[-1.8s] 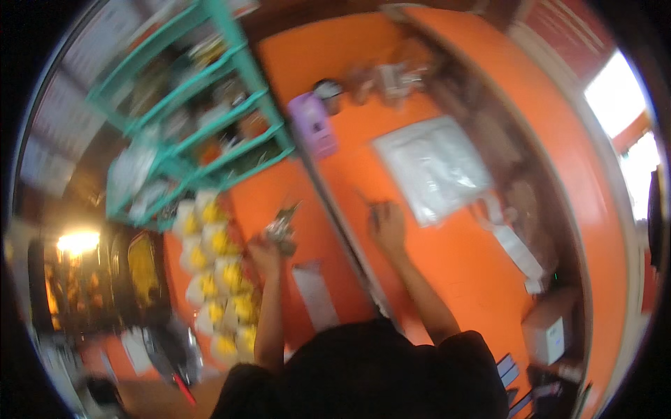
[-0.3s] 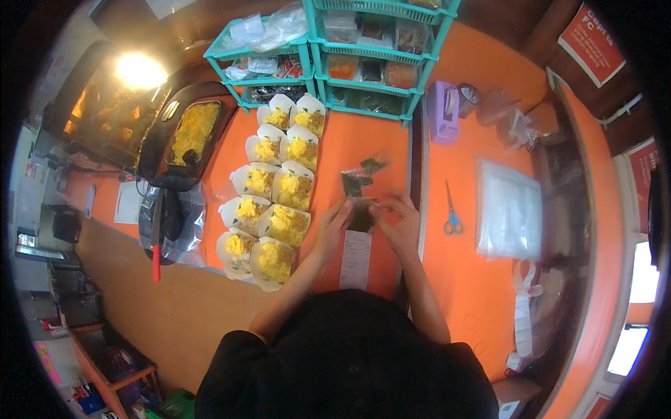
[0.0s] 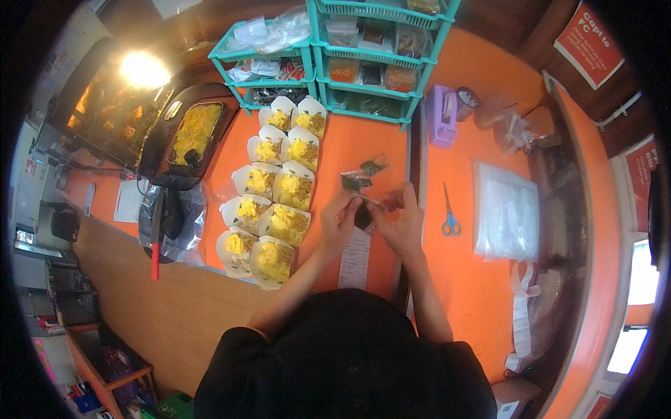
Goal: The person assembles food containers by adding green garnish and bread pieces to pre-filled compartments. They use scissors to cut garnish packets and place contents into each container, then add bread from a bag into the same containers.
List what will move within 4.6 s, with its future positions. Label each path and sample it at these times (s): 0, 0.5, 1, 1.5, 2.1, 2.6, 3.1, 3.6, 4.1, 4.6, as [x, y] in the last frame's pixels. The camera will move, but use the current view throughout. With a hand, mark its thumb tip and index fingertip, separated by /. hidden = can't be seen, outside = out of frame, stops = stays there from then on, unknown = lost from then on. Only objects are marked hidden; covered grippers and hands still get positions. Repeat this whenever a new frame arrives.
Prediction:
stack of green garnish packets: [363, 215] [388, 226] [362, 226] [338, 212] [323, 213] [347, 206] [352, 201] [347, 212] [332, 217] [348, 210]
green garnish packet: [354, 182] [354, 182] [354, 182] [354, 182] [354, 182] [369, 187] [359, 186] [349, 186] [357, 188] [380, 195]
left hand: [360, 200]/[365, 199] [316, 193]/[323, 186] [372, 235]/[353, 200] [354, 216]/[337, 200] [345, 213]/[325, 197] [366, 209]/[343, 179] [377, 214]/[356, 181] [365, 220]/[350, 196] [353, 231]/[338, 205] [370, 222]/[354, 191]
right hand: [374, 203]/[381, 202] [391, 213]/[392, 208] [368, 221]/[369, 215] [355, 178]/[353, 167] [378, 178]/[376, 173] [386, 179]/[393, 176] [370, 194]/[377, 166] [373, 202]/[378, 181] [366, 191]/[375, 178] [388, 188]/[391, 189]

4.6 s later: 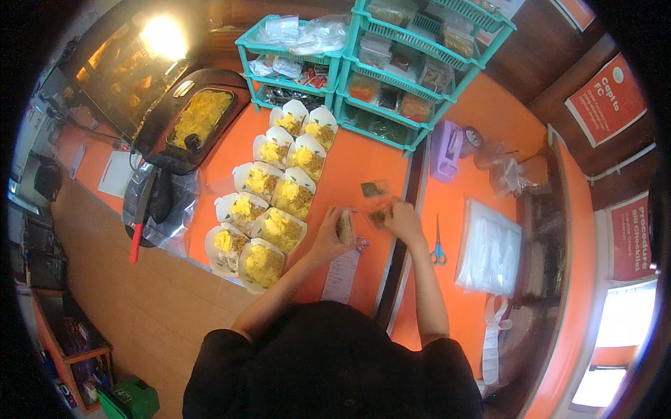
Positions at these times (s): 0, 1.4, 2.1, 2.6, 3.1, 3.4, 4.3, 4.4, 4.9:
blue-handled scissors: [438, 245] [438, 245] [438, 245] [438, 245] [438, 245] [438, 245] [439, 238] [449, 236] [437, 224]
stack of green garnish packets: [345, 226] [323, 214] [344, 197] [356, 207] [368, 219] [380, 218] [396, 199] [396, 199] [387, 195]
green garnish packet: [373, 189] [369, 190] [367, 201] hidden hidden hidden hidden hidden hidden
left hand: [364, 241]/[353, 209] [345, 231]/[336, 201] [366, 224]/[353, 183] [372, 224]/[360, 187] [358, 203]/[356, 191] [367, 199]/[377, 195] [379, 181]/[392, 183] [378, 181]/[393, 185] [368, 176]/[382, 182]
right hand: [385, 211]/[387, 212] [377, 189]/[394, 185] [380, 185]/[388, 189] [363, 197]/[373, 202] [385, 207]/[388, 208] [399, 210]/[404, 211] [436, 245]/[440, 248] [433, 239]/[440, 239] [418, 241]/[439, 228]

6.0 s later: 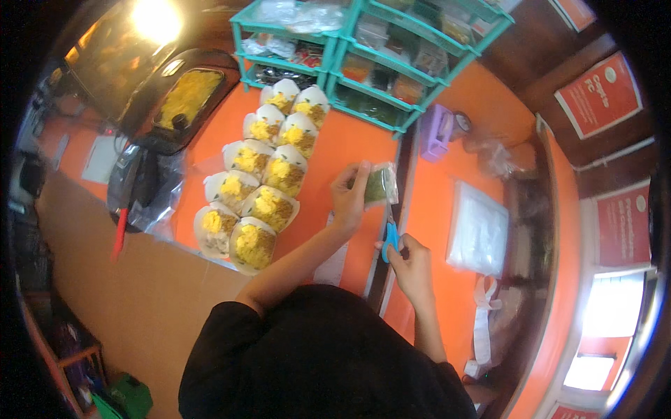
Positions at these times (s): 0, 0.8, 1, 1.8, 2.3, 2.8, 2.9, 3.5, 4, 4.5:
blue-handled scissors: [391, 230] [117, 371] [112, 394] hidden hidden outside [100, 417] [109, 413] stops
stack of green garnish packets: [380, 185] [112, 348] [110, 386] [94, 411] outside [106, 417] [107, 414] [116, 405] stops
left hand: [361, 165]/[370, 172] [106, 352]/[109, 344] [106, 390]/[106, 384] [96, 415]/[95, 413] outside [106, 418]/[106, 418] [107, 415]/[107, 415] [115, 407]/[117, 406] stops
right hand: [382, 247]/[397, 256] [137, 357]/[137, 347] [124, 384]/[121, 375] [89, 405]/[85, 398] unknown

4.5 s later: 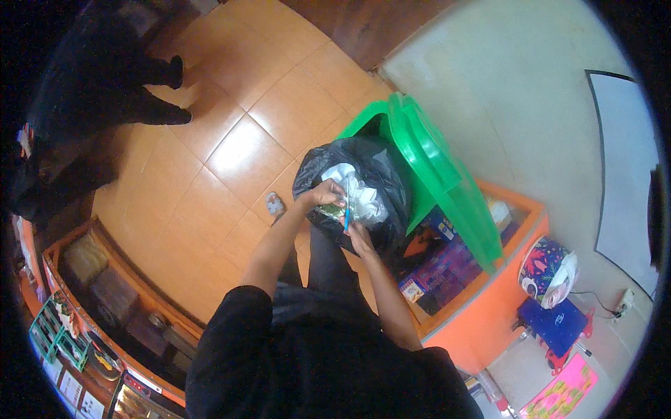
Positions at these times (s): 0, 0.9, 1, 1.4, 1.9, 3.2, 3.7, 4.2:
blue-handled scissors: [347, 215] [507, 202] [470, 204] [280, 175] [125, 230] hidden hidden hidden
stack of green garnish packets: [333, 209] [318, 209] [294, 211] [160, 272] [103, 295] [58, 321] [60, 322] [64, 327]
left hand: [342, 204]/[344, 201] [322, 200]/[330, 192] [293, 200]/[303, 192] [152, 268]/[151, 261] [101, 299]/[100, 295] [61, 326]/[60, 323] [64, 328]/[63, 326] [68, 333]/[66, 331]
right hand: [341, 219]/[343, 227] [450, 226]/[465, 213] [437, 212]/[455, 202] [259, 196]/[278, 187] [124, 244]/[128, 233] [56, 317]/[55, 319] [57, 317]/[57, 318] [54, 312]/[54, 312]

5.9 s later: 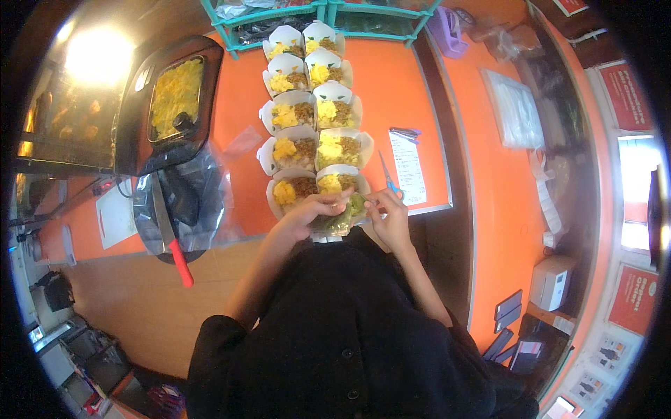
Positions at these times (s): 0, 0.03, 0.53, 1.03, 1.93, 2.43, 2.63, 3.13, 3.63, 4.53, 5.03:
stack of green garnish packets: [331, 221] [332, 221] [333, 221] [333, 226] [341, 231] [341, 233] [342, 232] [340, 231] [338, 230] [326, 230] [312, 197]
green garnish packet: [356, 205] [357, 205] [357, 208] [357, 208] [360, 202] [356, 203] [354, 202] [356, 205] [355, 198] [349, 201] [389, 159]
left hand: [342, 205]/[354, 201] [343, 206]/[354, 202] [337, 205]/[348, 199] [338, 212]/[350, 204] [343, 217]/[351, 201] [344, 218]/[350, 203] [345, 219]/[351, 202] [341, 217]/[349, 199] [341, 218]/[347, 202] [322, 216]/[334, 199] [300, 189]/[313, 178]
right hand: [368, 205]/[368, 198] [368, 204]/[368, 198] [370, 205]/[366, 196] [367, 204]/[362, 191] [372, 201]/[367, 193] [368, 203]/[361, 178] [365, 203]/[360, 185] [364, 200]/[361, 192] [363, 196]/[361, 189] [357, 195]/[361, 191] [382, 160]/[382, 150]

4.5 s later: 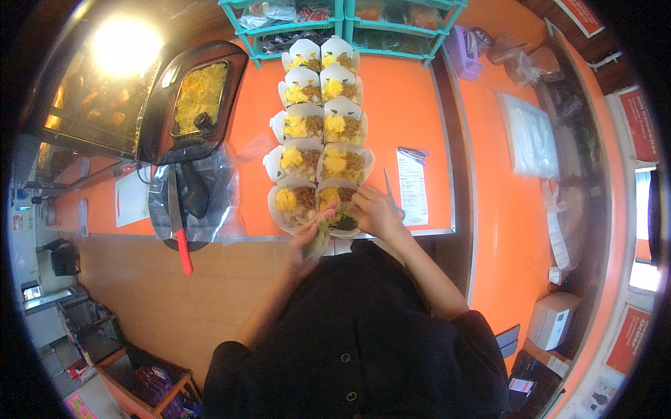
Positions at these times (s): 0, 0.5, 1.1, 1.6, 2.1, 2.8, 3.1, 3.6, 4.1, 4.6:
stack of green garnish packets: [319, 239] [308, 206] [331, 179] [331, 171] [316, 175] [335, 161] [327, 161] [358, 156] [352, 146] [348, 145]
green garnish packet: [344, 214] [392, 178] [386, 156] [386, 156] hidden hidden hidden hidden hidden hidden
green garnish packet: hidden hidden hidden [343, 169] [362, 161] [371, 159] [363, 163] [359, 174] [359, 169] [361, 167]
left hand: [315, 225]/[331, 211] [298, 197]/[312, 188] [317, 176]/[321, 159] [343, 165]/[332, 148] [339, 172]/[324, 163] [352, 156]/[348, 154] [335, 160]/[332, 147] [346, 165]/[353, 153] [355, 158]/[350, 147] [352, 158]/[347, 149]
right hand: [355, 209]/[359, 206] [385, 178]/[387, 169] [350, 185]/[344, 174] [351, 176]/[350, 170] [378, 153]/[370, 156] [376, 157]/[378, 156] [365, 169]/[368, 160] [360, 172]/[360, 162] [369, 170]/[371, 167] [370, 166]/[371, 163]

